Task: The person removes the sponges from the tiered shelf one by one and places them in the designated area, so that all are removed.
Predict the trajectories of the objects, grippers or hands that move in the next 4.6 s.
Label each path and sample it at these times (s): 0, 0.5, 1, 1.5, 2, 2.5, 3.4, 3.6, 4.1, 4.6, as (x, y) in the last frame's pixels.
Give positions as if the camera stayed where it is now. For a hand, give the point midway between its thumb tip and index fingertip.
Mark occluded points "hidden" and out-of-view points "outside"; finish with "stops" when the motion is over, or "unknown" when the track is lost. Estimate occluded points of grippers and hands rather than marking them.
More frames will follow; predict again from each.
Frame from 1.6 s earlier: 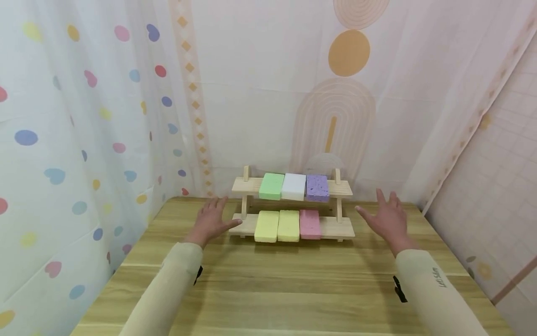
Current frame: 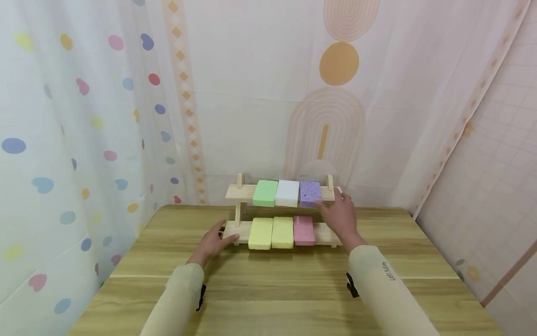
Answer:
purple sponge: (310, 193) (310, 193) (311, 192) (311, 192) (318, 193) (329, 190) (359, 192) (363, 195) (365, 207) (362, 218)
right hand: (313, 194) (304, 195) (300, 195) (299, 198) (306, 199) (319, 195) (348, 198) (352, 201) (353, 212) (352, 224)

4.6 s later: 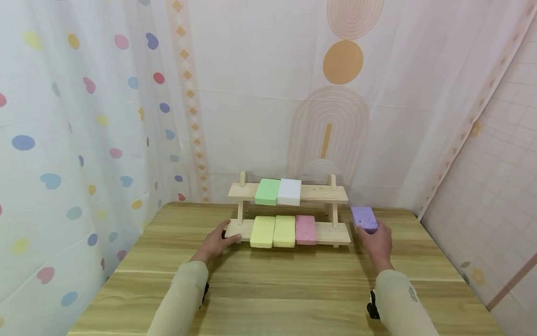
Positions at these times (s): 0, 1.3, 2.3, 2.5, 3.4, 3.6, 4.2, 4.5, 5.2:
purple sponge: (364, 218) (361, 232) (357, 235) stops
right hand: (354, 224) (352, 239) (349, 213) (344, 205) (294, 190) (288, 190) (279, 190) (276, 194) (284, 193)

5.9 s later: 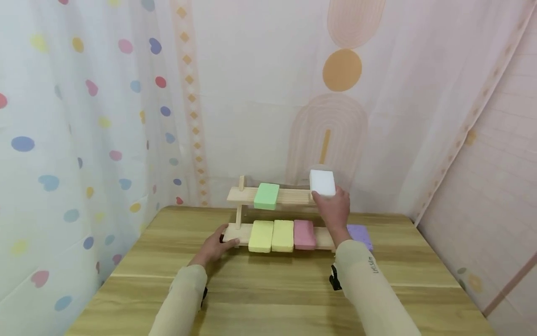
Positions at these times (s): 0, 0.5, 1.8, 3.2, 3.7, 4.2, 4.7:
white sponge: (322, 183) (353, 183) (388, 223) (383, 237) stops
right hand: (311, 189) (341, 188) (375, 227) (372, 244) (376, 230) (366, 218) (356, 208)

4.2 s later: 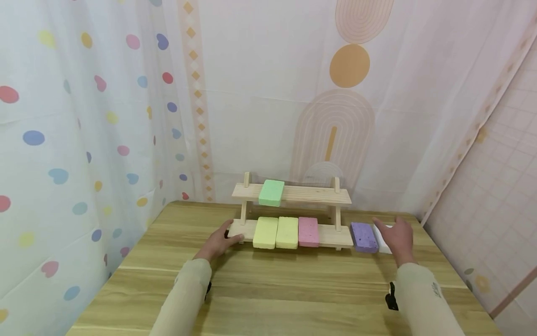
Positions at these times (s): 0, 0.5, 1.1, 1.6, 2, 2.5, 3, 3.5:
right hand: (371, 217) (362, 207) (345, 199) (322, 194) (301, 195) (279, 196) (267, 195) (260, 195)

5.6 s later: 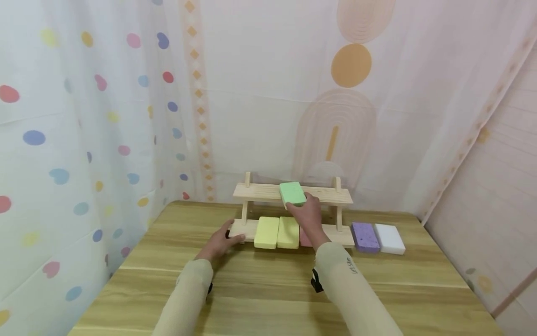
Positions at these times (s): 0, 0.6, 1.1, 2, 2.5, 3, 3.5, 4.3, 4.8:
green sponge: (293, 194) (315, 198) (332, 200) (378, 200) (401, 213) (415, 226) (419, 237) (417, 243) (417, 243)
right hand: (283, 197) (305, 201) (322, 202) (370, 203) (391, 217) (405, 229) (409, 238) (411, 245) (412, 241)

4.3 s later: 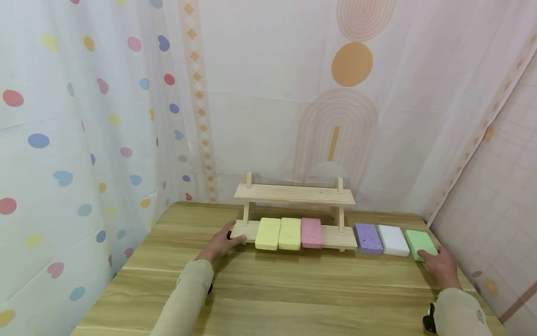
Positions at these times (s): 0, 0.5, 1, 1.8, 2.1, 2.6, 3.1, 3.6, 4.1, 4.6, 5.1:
right hand: (416, 247) (417, 243) (413, 235) (389, 227) (381, 227) (369, 225) (354, 225) (334, 226) (318, 231) (307, 232) (302, 235)

